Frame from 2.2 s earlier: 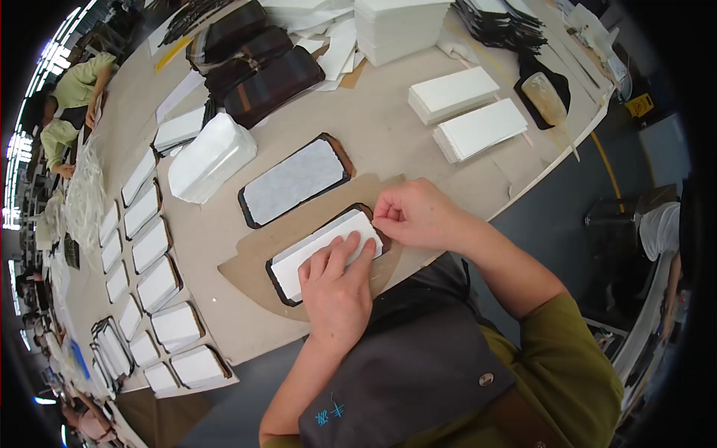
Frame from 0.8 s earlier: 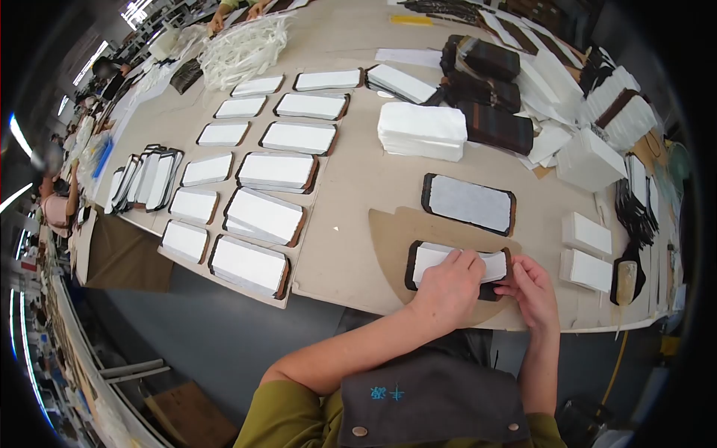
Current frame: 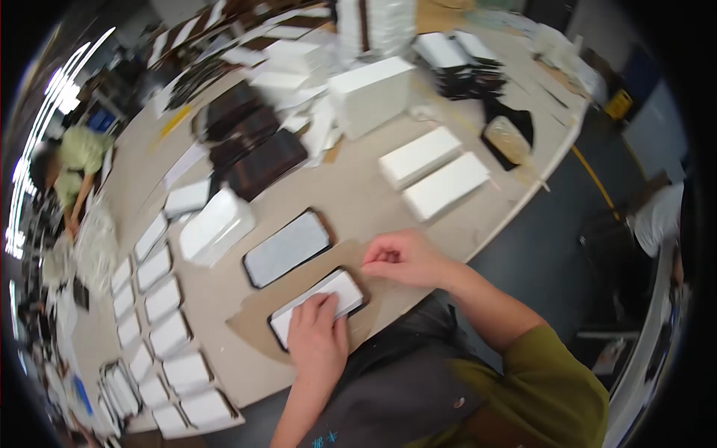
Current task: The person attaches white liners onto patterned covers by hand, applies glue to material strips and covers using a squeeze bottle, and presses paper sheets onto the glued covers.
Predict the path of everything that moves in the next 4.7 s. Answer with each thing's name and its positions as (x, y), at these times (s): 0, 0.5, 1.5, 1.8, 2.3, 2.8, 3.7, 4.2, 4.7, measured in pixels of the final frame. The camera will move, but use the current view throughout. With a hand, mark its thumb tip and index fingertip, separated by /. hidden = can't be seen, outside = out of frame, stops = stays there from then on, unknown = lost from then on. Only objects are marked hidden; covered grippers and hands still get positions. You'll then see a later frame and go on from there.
plaid cover with white liner: (318, 308) (296, 308) (160, 426) (165, 414) stops
white paper strip: (420, 155) (420, 155) (420, 155) (420, 155) (420, 155) (420, 155) (423, 138) (356, 159) (270, 221)
left hand: (341, 317)/(337, 297) (304, 306)/(299, 298) (170, 432)/(166, 419) (163, 427)/(154, 413) (342, 212)/(341, 180) (406, 177)/(392, 142) (413, 169)/(395, 132) (362, 215)/(319, 177) (234, 283)/(220, 265)
right hand: (369, 270)/(373, 267) (352, 274)/(350, 269) (353, 270)/(352, 264) (350, 275)/(350, 268) (366, 269)/(369, 266) (401, 265)/(402, 261) (440, 177)/(429, 153) (352, 204)/(348, 174) (281, 245)/(271, 223)

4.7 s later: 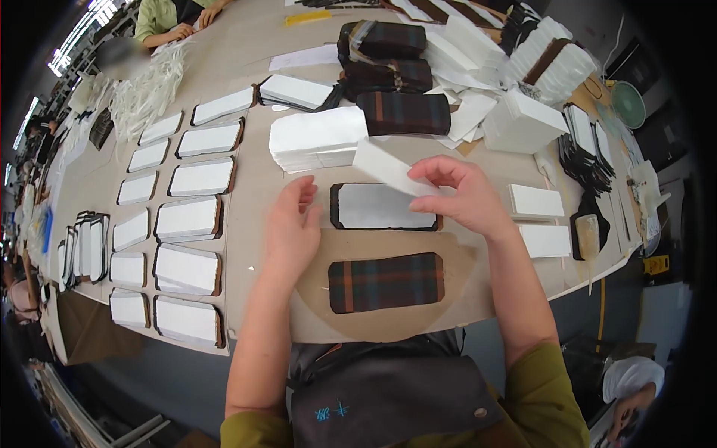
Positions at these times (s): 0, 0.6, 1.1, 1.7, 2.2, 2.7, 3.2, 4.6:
white paper strip: (398, 171) (383, 204) (381, 204) (390, 206) (389, 209) (398, 206) stops
left hand: (317, 208)/(311, 180) (326, 215)/(325, 179) (328, 217)/(335, 183) (339, 210)/(350, 189) (345, 215)/(362, 194) (393, 216)/(418, 202) (404, 221)/(433, 206) (375, 221)/(382, 202)
right hand: (417, 206)/(412, 177) (397, 220)/(393, 191) (397, 221)/(392, 191) (437, 203)/(437, 178) (443, 197)/(442, 191) (440, 197)/(441, 190) (441, 199)/(440, 191) (440, 199)/(443, 186)

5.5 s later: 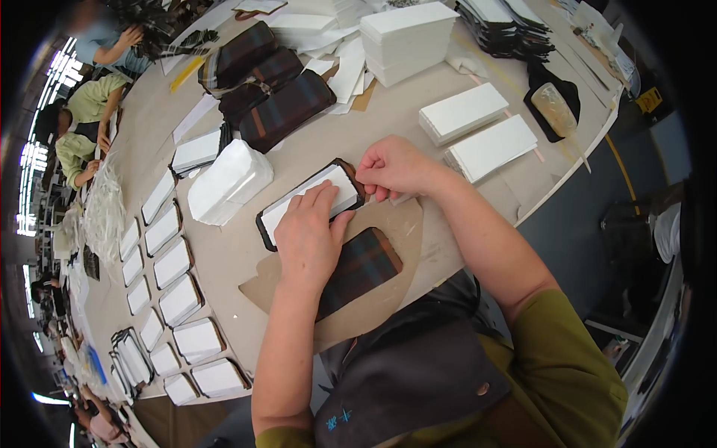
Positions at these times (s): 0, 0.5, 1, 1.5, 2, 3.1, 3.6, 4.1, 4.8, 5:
plaid cover with white liner: (310, 203) (310, 204) (302, 207) (302, 208) (301, 209) (312, 199) (309, 197) (289, 189) (159, 255) (129, 316)
left hand: (346, 214)/(333, 191) (340, 209)/(332, 188) (331, 223)/(329, 205) (263, 245)/(259, 232) (266, 251)/(269, 234) (332, 218)/(317, 201) (324, 214)/(320, 207) (283, 201)/(284, 206) (137, 254)/(148, 239) (122, 319)/(122, 312)
right hand: (359, 178)/(361, 181) (356, 179)/(364, 186) (350, 180)/(360, 182) (351, 182)/(361, 182) (354, 183)/(360, 183) (354, 175)/(364, 182) (353, 177)/(359, 187) (328, 186)/(330, 190) (331, 154)/(333, 176) (332, 163)/(333, 177)

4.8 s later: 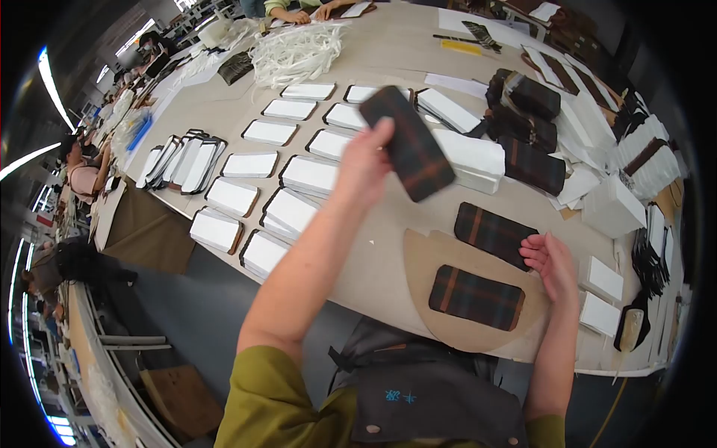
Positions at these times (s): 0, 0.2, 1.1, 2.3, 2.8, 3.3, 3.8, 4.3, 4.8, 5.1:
plaid cover with white liner: (408, 143) (276, 136) (227, 191) (231, 196) stops
glue squeeze bottle: (631, 329) (631, 329) (631, 329) (631, 329) (629, 330) (627, 330) (673, 323) (648, 248) (659, 249) (650, 246)
left hand: (388, 118)/(398, 120) (257, 129)/(260, 125) (214, 193)/(225, 179) (476, 248)/(485, 213) (479, 245)/(486, 211) (519, 280)/(532, 272) (566, 342)/(582, 335) (602, 337)/(614, 292) stops
right hand: (549, 229)/(532, 239) (543, 234)/(531, 239) (541, 236)/(533, 235) (519, 268)/(541, 223) (631, 298)/(633, 289) (628, 327)/(627, 327) unknown

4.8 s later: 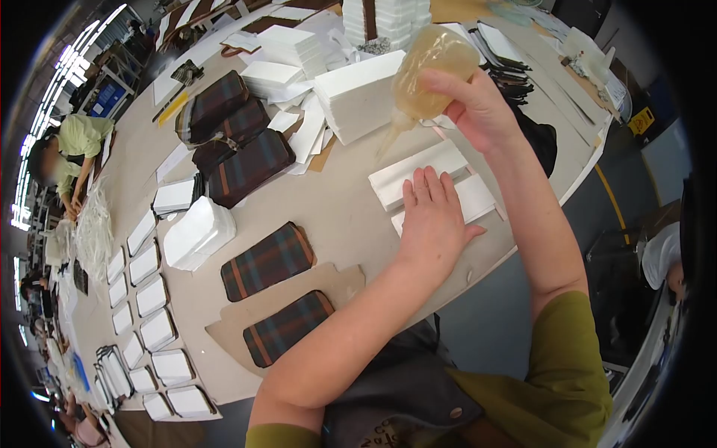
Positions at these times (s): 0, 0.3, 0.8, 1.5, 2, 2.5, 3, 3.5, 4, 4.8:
glue squeeze bottle: (432, 74) (418, 86) (446, 60) (500, 48) (574, 73) (490, 74) (416, 85) (417, 89) (418, 95) (429, 98)
right hand: (425, 78)/(416, 56) (407, 95)/(404, 72) (436, 64)/(432, 38) (483, 67)/(479, 32) (566, 71)/(566, 47) (484, 82)/(479, 57) (406, 86)/(401, 71) (405, 89)/(405, 78) (407, 95)/(405, 85) (412, 105)/(427, 81)

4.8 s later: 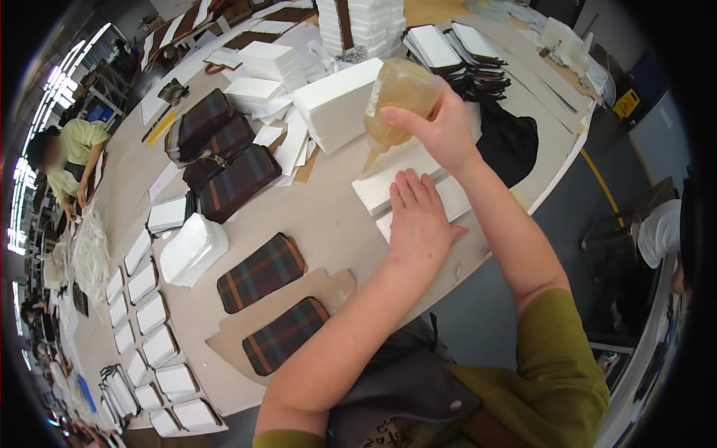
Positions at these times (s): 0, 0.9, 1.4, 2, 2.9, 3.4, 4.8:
glue squeeze bottle: (400, 103) (477, 83) (486, 89) (505, 124) (505, 126) (480, 128) (453, 151)
right hand: (386, 112)/(400, 86) (464, 84)/(479, 70) (476, 86)/(481, 76) (499, 120)/(500, 112) (489, 130)/(512, 111) (479, 131)/(470, 108) (435, 176)/(450, 125)

